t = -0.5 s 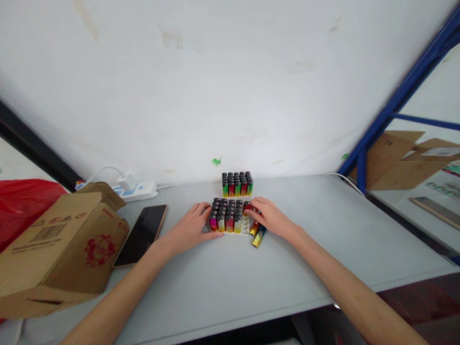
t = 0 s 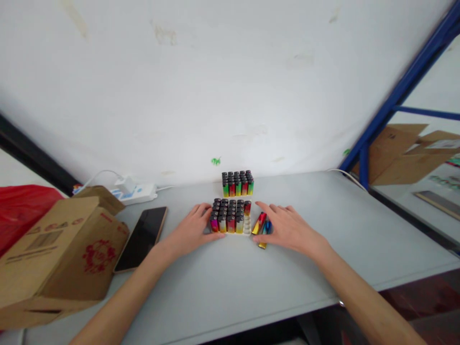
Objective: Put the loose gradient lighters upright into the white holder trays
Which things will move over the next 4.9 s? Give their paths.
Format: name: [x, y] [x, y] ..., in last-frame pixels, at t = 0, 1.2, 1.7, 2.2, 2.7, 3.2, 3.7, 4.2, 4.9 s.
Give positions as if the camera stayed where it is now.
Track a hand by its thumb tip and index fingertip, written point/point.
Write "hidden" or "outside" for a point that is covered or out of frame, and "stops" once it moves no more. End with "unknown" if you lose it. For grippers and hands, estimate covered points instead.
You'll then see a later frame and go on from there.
blue-to-yellow gradient lighter: [265, 233] [271, 196] [276, 200] [262, 209] [247, 211] stops
red-to-gold gradient lighter: [259, 224] [259, 224] [259, 224] [259, 224] [256, 226] [272, 208] [264, 201] [265, 204] [254, 217]
right hand: [253, 237]/[256, 204] [264, 196]/[262, 197] [266, 197]/[274, 208] [257, 203]/[265, 213] [247, 216]/[255, 217] [270, 212]/[268, 207] [261, 195]/[263, 205] [258, 203]/[266, 216] [249, 214]/[262, 223]

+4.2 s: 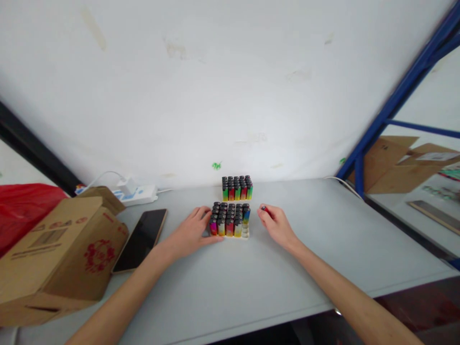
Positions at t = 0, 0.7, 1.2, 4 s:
red-to-gold gradient lighter: [263, 209] [252, 221] [246, 221] hidden
white tray of multicolored lighters: [230, 220] [230, 220] [230, 220] [239, 210]
left hand: [223, 238]/[219, 218] [223, 237]/[220, 218] [222, 238]/[220, 217] [224, 183]/[229, 183]
right hand: [257, 208]/[265, 221] [248, 219]/[260, 227] [243, 228]/[252, 230] [248, 182]/[242, 183]

